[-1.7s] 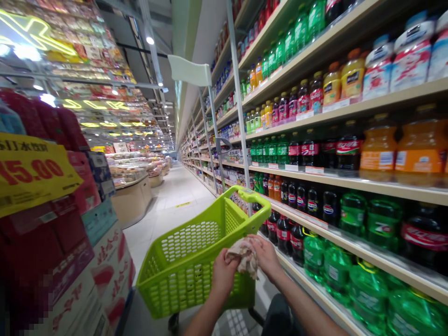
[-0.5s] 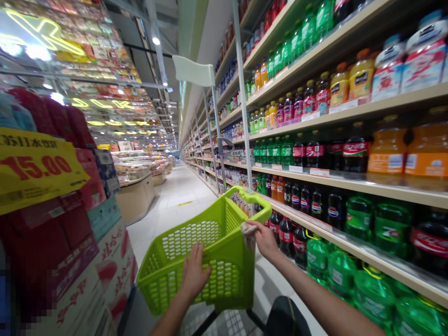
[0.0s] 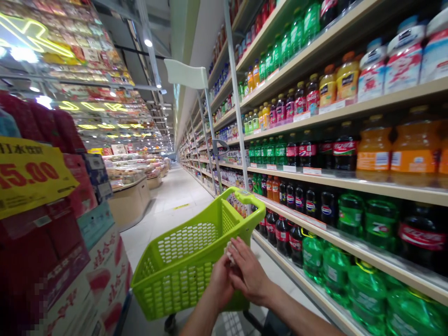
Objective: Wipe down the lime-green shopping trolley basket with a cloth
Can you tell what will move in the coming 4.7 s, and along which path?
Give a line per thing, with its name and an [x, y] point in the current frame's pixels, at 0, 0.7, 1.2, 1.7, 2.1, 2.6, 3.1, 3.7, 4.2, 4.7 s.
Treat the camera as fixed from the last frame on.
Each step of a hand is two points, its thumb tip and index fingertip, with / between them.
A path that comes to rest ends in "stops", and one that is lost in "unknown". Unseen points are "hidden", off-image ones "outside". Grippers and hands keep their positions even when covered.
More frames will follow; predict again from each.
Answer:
crumpled whitish cloth: [230, 256] [245, 249] [241, 252] [248, 214] [223, 238] [208, 246] [205, 246] [220, 235] [189, 266] [205, 258]
left hand: [237, 252]/[240, 251] [188, 284]/[189, 255] [188, 289]/[189, 256] [190, 289]/[192, 255] [194, 288]/[195, 255] [182, 299]/[185, 264] [152, 320]/[159, 279] [146, 323]/[151, 285] [179, 276]/[183, 252] [196, 268]/[200, 247]
right hand: [235, 267]/[227, 246] [254, 248]/[242, 245] [247, 262]/[235, 258] [256, 217]/[245, 212] [230, 240]/[221, 239] [214, 250]/[205, 247] [207, 253]/[198, 250] [219, 243]/[210, 236] [202, 247]/[196, 252] [230, 234]/[230, 234]

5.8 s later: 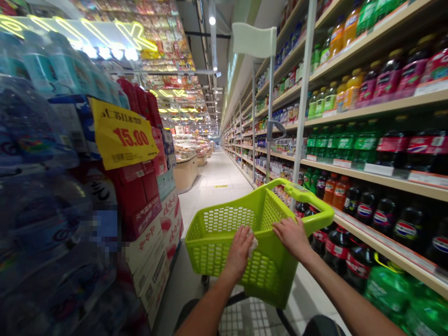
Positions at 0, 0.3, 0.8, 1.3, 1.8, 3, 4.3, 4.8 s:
lime-green shopping trolley: [252, 243] [251, 238] [252, 241] [259, 237] [258, 242] [256, 240] [260, 243] [257, 241]
crumpled whitish cloth: [251, 245] [211, 270] [213, 249] [237, 261] [248, 262] [308, 235] [289, 236] [273, 237]
left hand: [237, 244]/[245, 231] [206, 277]/[216, 266] [208, 260]/[218, 244] [229, 268]/[240, 260] [260, 274]/[265, 270] [319, 257]/[323, 256] [286, 234]/[294, 229] [267, 239]/[275, 231]
right hand: [274, 227]/[273, 227] [274, 228]/[273, 227] [277, 228]/[276, 229] [281, 229]/[282, 230] [283, 229]/[279, 228] [342, 209]/[328, 200] [337, 212]/[325, 208] [285, 223]/[283, 226]

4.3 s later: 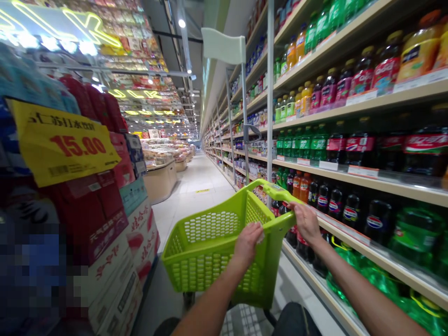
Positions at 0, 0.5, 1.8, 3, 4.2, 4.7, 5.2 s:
crumpled whitish cloth: [258, 234] [245, 237] [195, 251] [218, 247] [225, 244] [222, 246] [222, 247]
left hand: [256, 233]/[263, 227] [240, 240]/[246, 232] [193, 252]/[203, 241] [209, 250]/[218, 239] [220, 248]/[227, 238] [211, 250]/[220, 239] [211, 251]/[220, 239]
right hand: [296, 206]/[287, 204] [254, 222]/[253, 225] [246, 235]/[243, 232] [246, 238]/[242, 230] [250, 239]/[244, 229] stops

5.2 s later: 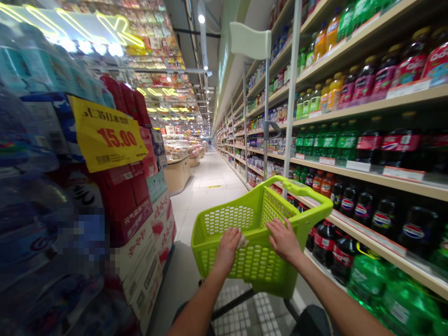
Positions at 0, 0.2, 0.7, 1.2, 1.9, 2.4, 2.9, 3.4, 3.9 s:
lime-green shopping trolley: [256, 235] [255, 237] [255, 237] [251, 238] [254, 235] [258, 235] [264, 233] [259, 230] [265, 240]
crumpled whitish cloth: [241, 241] [220, 243] [238, 236] [234, 238] [293, 207] [289, 212] [269, 231] [260, 251] [288, 244]
left hand: [230, 243]/[238, 233] [212, 247]/[222, 235] [234, 243]/[235, 223] [206, 270]/[209, 243] [218, 275]/[219, 246] [230, 280]/[234, 251] [246, 275]/[247, 247] [239, 264]/[237, 265] [251, 269]/[245, 271]
right hand: [271, 235]/[264, 225] [274, 235]/[265, 225] [248, 237]/[240, 226] [236, 242]/[231, 237] [300, 214]/[289, 205] [293, 222]/[284, 213] [272, 232]/[267, 231] [261, 269]/[252, 261] [292, 251]/[279, 241]

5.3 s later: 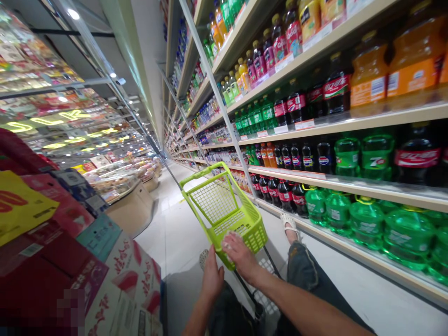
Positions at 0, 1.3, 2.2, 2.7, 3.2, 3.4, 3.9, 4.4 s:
crumpled whitish cloth: [228, 242] [253, 248] [243, 233] [257, 234] [258, 222] [258, 251] [235, 258] [247, 237]
left hand: [218, 269]/[214, 244] [222, 269]/[226, 244] [233, 262]/[231, 244] [230, 263]/[228, 238] [224, 261]/[223, 239] [219, 269]/[219, 243] [214, 270]/[218, 245] [229, 267]/[230, 243]
right hand: [234, 249]/[226, 243] [259, 258]/[248, 255] [247, 248]/[237, 243] [266, 242]/[255, 236] [268, 238]/[256, 229] [261, 251]/[249, 245] [242, 268]/[231, 266] [258, 249]/[247, 244]

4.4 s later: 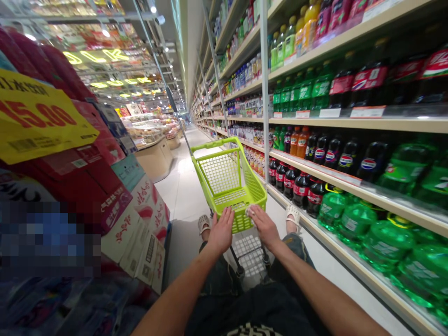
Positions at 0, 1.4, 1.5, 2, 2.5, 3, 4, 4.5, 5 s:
lime-green shopping trolley: [230, 184] [228, 195] [228, 194] [229, 191] [230, 188] stops
crumpled whitish cloth: [250, 213] [244, 204] [248, 205] [250, 207] [258, 201] [254, 203] [233, 210] [244, 208] [245, 207]
left hand: [226, 231]/[233, 213] [220, 235]/[224, 214] [219, 235]/[224, 214] [219, 233]/[223, 212] [221, 235]/[223, 211] [221, 237]/[222, 212] [219, 234]/[221, 213] [218, 236]/[221, 213] [216, 237]/[221, 213]
right hand: [258, 227]/[248, 219] [259, 203]/[249, 194] [257, 206]/[247, 199] [260, 204]/[250, 200] [257, 208]/[250, 200] [252, 210]/[245, 205] [242, 215]/[233, 209] [249, 213]/[239, 205] [251, 211]/[244, 204]

